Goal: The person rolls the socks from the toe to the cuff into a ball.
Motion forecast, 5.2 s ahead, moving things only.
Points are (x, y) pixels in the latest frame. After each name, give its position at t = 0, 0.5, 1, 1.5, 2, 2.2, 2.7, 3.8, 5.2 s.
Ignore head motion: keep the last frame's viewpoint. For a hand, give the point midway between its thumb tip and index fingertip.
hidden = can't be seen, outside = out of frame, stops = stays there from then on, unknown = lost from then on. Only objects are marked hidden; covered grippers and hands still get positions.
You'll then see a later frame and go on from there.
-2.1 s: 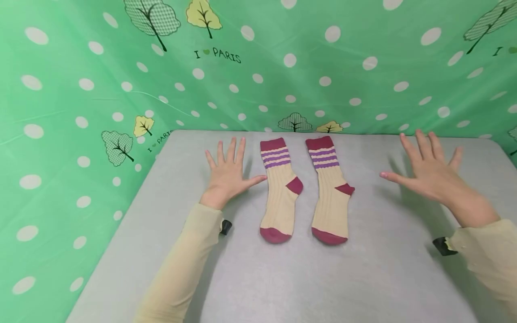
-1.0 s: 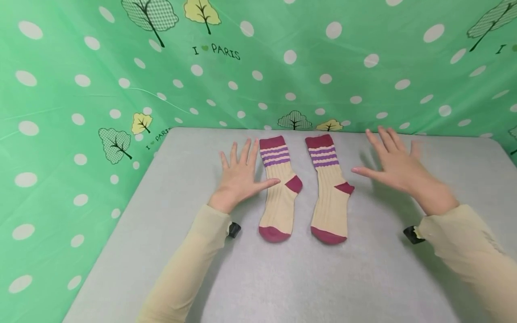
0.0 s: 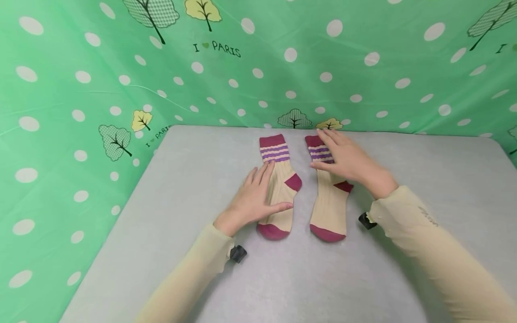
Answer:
cream sock with purple stripes and maroon trim: (280, 186) (280, 186) (280, 186) (280, 186) (278, 187) (278, 186) (284, 181) (349, 175) (331, 185)
left hand: (280, 183) (274, 190) (264, 197) (262, 206) (263, 212) (262, 212) (265, 207) (331, 208) (321, 231)
right hand: (313, 147) (295, 149) (287, 143) (284, 143) (276, 145) (276, 142) (289, 129) (353, 119) (338, 201)

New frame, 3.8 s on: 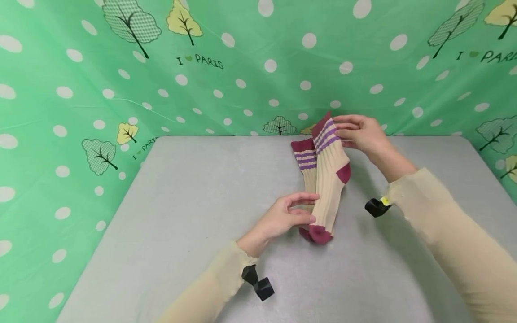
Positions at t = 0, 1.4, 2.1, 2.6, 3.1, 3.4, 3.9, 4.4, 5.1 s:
cream sock with purple stripes and maroon trim: (330, 178) (315, 188) stops
left hand: (315, 210) (307, 233) (307, 232) (305, 222) (306, 215) (306, 220) (306, 226) (305, 217) (302, 211)
right hand: (332, 124) (322, 203) (324, 238) (326, 230) (330, 222) (331, 225) (330, 229) (330, 222) (336, 217)

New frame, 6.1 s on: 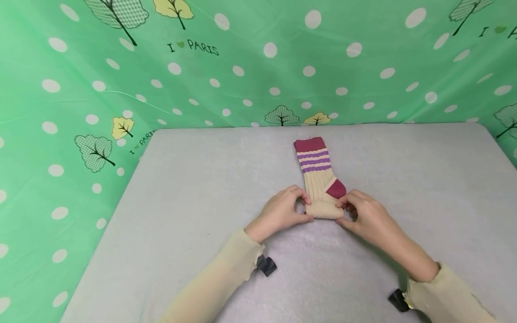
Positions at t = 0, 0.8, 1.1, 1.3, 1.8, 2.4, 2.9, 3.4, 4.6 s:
left hand: (308, 213) (305, 210) (305, 207) (305, 205) (306, 203) (308, 210) (304, 204) (296, 203) (303, 190)
right hand: (336, 216) (336, 215) (338, 207) (338, 206) (337, 209) (335, 213) (332, 207) (325, 196) (322, 194)

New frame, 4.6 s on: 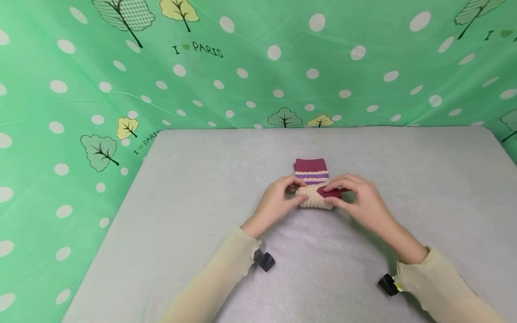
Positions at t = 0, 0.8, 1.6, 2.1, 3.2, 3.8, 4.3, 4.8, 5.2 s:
cream sock with purple stripes and maroon trim: (313, 188) (312, 185) (312, 199) (311, 193) (310, 194) (308, 193) (314, 191) (311, 198) (312, 205)
cream sock with purple stripes and maroon trim: (313, 189) (311, 186) (312, 199) (311, 193) (310, 194) (308, 193) (314, 191) (311, 198) (312, 205)
left hand: (305, 192) (304, 192) (302, 199) (308, 189) (304, 189) (302, 186) (310, 189) (305, 192) (313, 205)
right hand: (324, 196) (322, 189) (320, 200) (317, 191) (318, 185) (325, 188) stops

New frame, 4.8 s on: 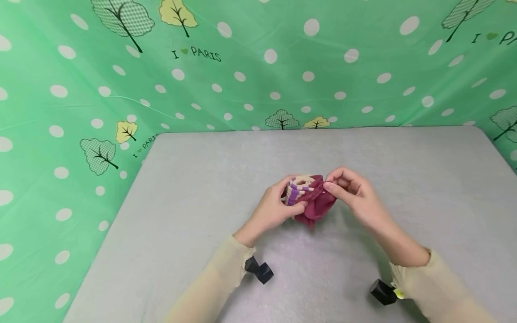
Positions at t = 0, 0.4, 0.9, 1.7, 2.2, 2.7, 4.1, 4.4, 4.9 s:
cream sock with purple stripes and maroon trim: (309, 197) (310, 204) (312, 208) (288, 172) (279, 166) (286, 166) (284, 176) (280, 179) (287, 177)
cream sock with purple stripes and maroon trim: (309, 197) (310, 204) (312, 208) (288, 172) (279, 166) (286, 166) (284, 176) (280, 179) (287, 177)
left hand: (303, 192) (311, 204) (316, 206) (285, 168) (265, 156) (282, 158) (281, 169) (276, 172) (284, 171)
right hand: (323, 186) (320, 185) (317, 192) (317, 175) (310, 174) (297, 175) (298, 175) (290, 187) (295, 178)

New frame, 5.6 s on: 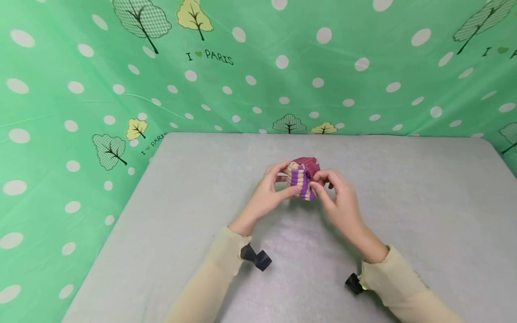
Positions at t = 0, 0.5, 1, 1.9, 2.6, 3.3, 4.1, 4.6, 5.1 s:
cream sock with purple stripes and maroon trim: (302, 179) (303, 181) (295, 180) (290, 171) (289, 170) (290, 177) (290, 174) (287, 179) (292, 183)
cream sock with purple stripes and maroon trim: (302, 179) (303, 181) (295, 180) (290, 171) (289, 170) (290, 177) (290, 174) (287, 179) (292, 183)
left hand: (293, 174) (294, 175) (287, 172) (284, 163) (280, 163) (290, 174) (290, 173) (287, 176) (291, 179)
right hand: (309, 184) (314, 179) (303, 197) (306, 186) (305, 176) (307, 175) (307, 177) (303, 189) (304, 182)

